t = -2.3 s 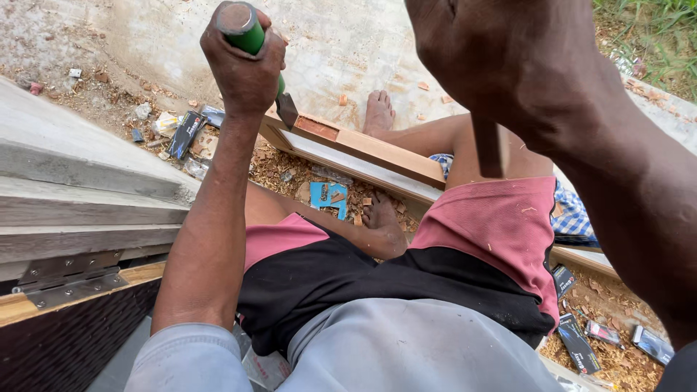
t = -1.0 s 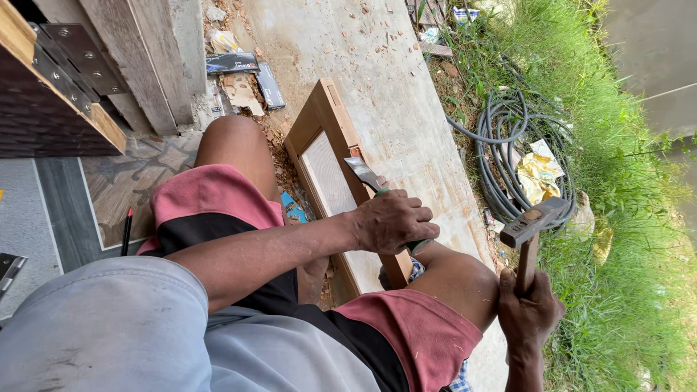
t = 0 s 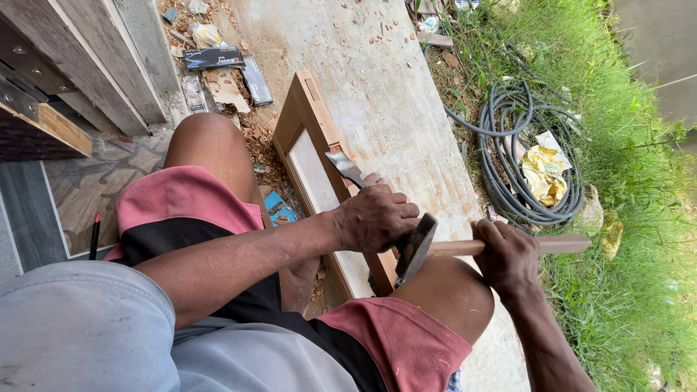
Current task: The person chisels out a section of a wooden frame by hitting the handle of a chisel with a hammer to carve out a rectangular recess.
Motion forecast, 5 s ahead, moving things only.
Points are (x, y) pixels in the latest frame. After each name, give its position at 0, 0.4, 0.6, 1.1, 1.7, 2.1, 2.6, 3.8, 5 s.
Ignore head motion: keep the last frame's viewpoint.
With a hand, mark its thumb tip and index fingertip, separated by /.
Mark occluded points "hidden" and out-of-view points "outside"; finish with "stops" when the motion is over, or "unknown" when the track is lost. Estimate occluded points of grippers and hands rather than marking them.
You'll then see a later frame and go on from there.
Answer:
green-handled chisel: (368, 192) (366, 187) (370, 181) (375, 192) (372, 192) (376, 188) (371, 192) (383, 181) (378, 185)
wooden-handled hammer: (463, 247) (467, 240) (496, 260) (525, 245) (467, 234) (496, 268) (468, 244) (538, 250) (482, 246)
left hand: (406, 234)/(407, 226) (408, 222)/(404, 216) (412, 210)/(417, 207) (408, 229)/(416, 227) (423, 221)/(423, 213) (416, 220)/(417, 215) (418, 224)/(411, 217) (427, 219)/(436, 216) (420, 212)/(423, 207)
right hand: (472, 232)/(480, 240) (475, 222)/(479, 223) (484, 226)/(494, 230) (499, 234)/(515, 238) (477, 225)/(480, 228) (477, 225)/(488, 233) (477, 222)/(486, 234) (507, 229)/(514, 250) (471, 220)/(482, 232)

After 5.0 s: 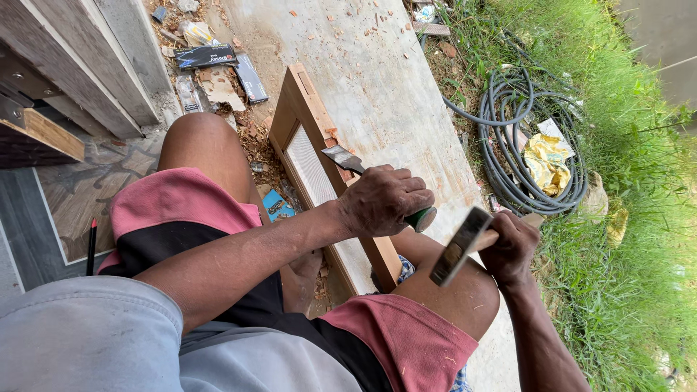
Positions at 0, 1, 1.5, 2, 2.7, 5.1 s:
green-handled chisel: (375, 181) (367, 175) (364, 162) (340, 55) (323, 76) hidden
wooden-handled hammer: (482, 240) (462, 223) (469, 214) (477, 294) (467, 289) hidden
left hand: (418, 207)/(421, 202) (409, 205)/(409, 201) (415, 175)/(418, 162) (369, 20)/(365, 14) (347, 32)/(341, 28) unknown
right hand: (471, 212)/(482, 225) (467, 206)/(477, 221) (474, 207)/(483, 217) (486, 279)/(501, 296) (484, 273)/(492, 299) unknown

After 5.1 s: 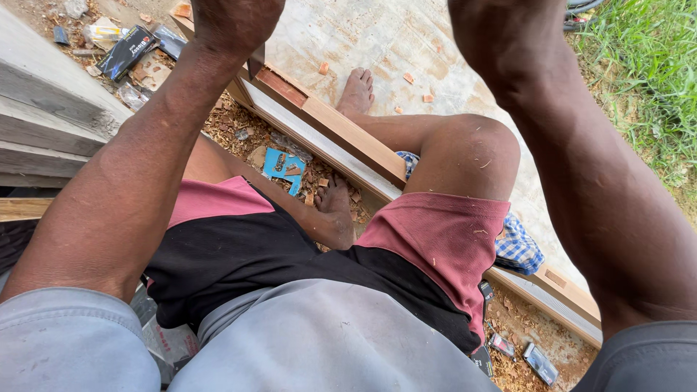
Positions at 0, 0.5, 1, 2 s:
green-handled chisel: hidden hidden (266, 44) (341, 112)

